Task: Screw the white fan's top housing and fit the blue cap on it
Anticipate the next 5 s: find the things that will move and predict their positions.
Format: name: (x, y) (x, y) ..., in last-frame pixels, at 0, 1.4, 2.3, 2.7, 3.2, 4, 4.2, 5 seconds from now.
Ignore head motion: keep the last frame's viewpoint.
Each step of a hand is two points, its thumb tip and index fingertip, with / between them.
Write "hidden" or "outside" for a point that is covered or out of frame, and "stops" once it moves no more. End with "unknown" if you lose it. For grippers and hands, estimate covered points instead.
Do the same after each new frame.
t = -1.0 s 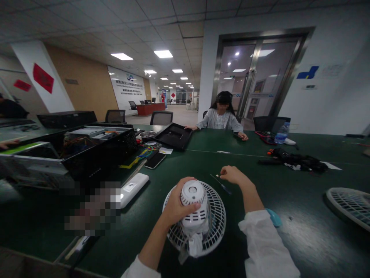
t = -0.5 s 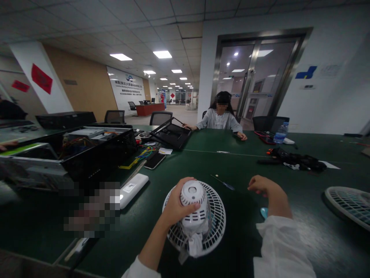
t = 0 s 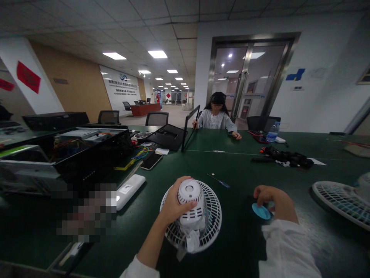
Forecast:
round blue cap: (261, 211) (183, 187) (185, 187) stops
right hand: (253, 198)/(254, 198) (189, 185)/(182, 187) (188, 188)/(185, 187) (186, 185)/(185, 183) (192, 179)/(185, 179) (194, 188)/(184, 185) (194, 188)/(185, 183) (189, 186)/(190, 185)

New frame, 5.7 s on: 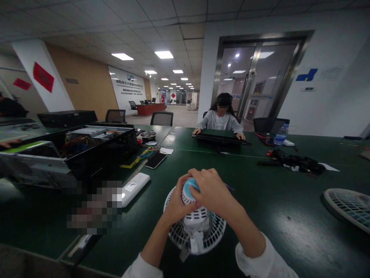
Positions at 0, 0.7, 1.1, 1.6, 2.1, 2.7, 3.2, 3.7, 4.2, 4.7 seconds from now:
right hand: (191, 184)/(189, 179) (200, 191)/(185, 191) (201, 191)/(184, 183) (189, 183)/(188, 178) (200, 190)/(187, 193) (191, 181)/(188, 175) (199, 190)/(188, 192) (198, 190)/(189, 186) (191, 179)/(190, 175) (196, 190)/(190, 187)

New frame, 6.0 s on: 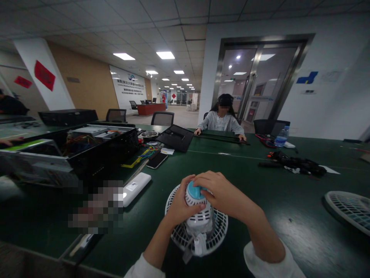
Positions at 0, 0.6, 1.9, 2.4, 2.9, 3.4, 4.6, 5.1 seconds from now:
right hand: (204, 191)/(192, 190) (193, 181)/(192, 173) (199, 181)/(194, 180) (204, 191)/(192, 190) (194, 185)/(192, 180) (201, 177)/(195, 173) (194, 183)/(194, 182) (203, 189)/(190, 187)

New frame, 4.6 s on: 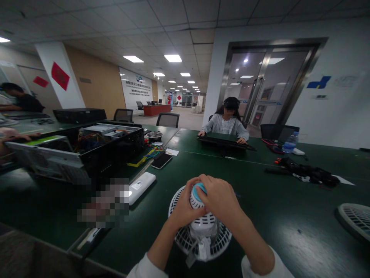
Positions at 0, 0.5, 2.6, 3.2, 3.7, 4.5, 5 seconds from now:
small white desk fan: (202, 220) (202, 222) (200, 221) (201, 220) (200, 219) (202, 220) (208, 226)
round blue cap: (200, 192) (201, 193) (201, 190) (203, 191) (204, 191) (208, 194) (224, 196)
right hand: (200, 186)/(199, 185) (209, 192)/(196, 190) (211, 192)/(200, 186) (202, 191)/(204, 189) (204, 182)/(202, 181) (203, 191)/(207, 192) (221, 191)/(226, 200)

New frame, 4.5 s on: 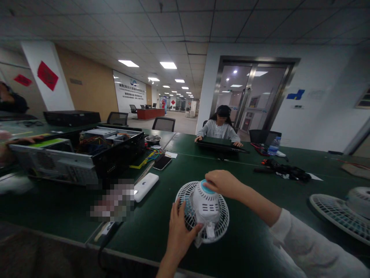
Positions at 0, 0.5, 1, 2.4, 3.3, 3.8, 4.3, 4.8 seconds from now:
small white desk fan: (204, 209) (210, 212) (254, 203) (276, 194) (261, 176) (208, 211) stops
round blue cap: (209, 187) (227, 189) (299, 204) (304, 210) (319, 218) (289, 205) (297, 200) (241, 205)
left hand: (196, 222)/(184, 201) (192, 205)/(187, 202) (241, 199)/(234, 192) (276, 187)/(271, 180) (245, 173)/(236, 168) (192, 208)/(188, 205) (188, 208)/(180, 200) (215, 201)/(204, 177)
right hand: (205, 184)/(208, 185) (220, 183)/(224, 190) (286, 199)/(284, 199) (292, 212)/(289, 210) (306, 218)/(308, 216) (281, 205)/(282, 203) (282, 197)/(283, 194) (244, 205)/(244, 200)

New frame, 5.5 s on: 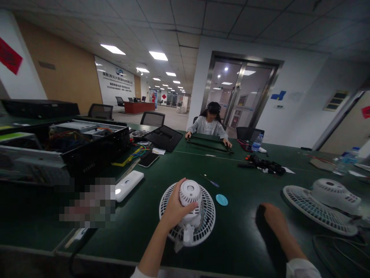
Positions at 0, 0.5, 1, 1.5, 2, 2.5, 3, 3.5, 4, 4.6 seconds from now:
small screwdriver with purple handle: (211, 181) (211, 181) (211, 181) (211, 181) (211, 181) (211, 181) (211, 181) (211, 181) (211, 181) (206, 159)
right hand: (258, 206)/(259, 202) (261, 202)/(257, 202) (198, 194)/(196, 195) (189, 198)/(187, 202) (188, 197)/(186, 202) (196, 203)/(185, 204) (249, 202)/(246, 194) (256, 207)/(251, 201) (213, 182)/(214, 178) (223, 151)/(219, 151)

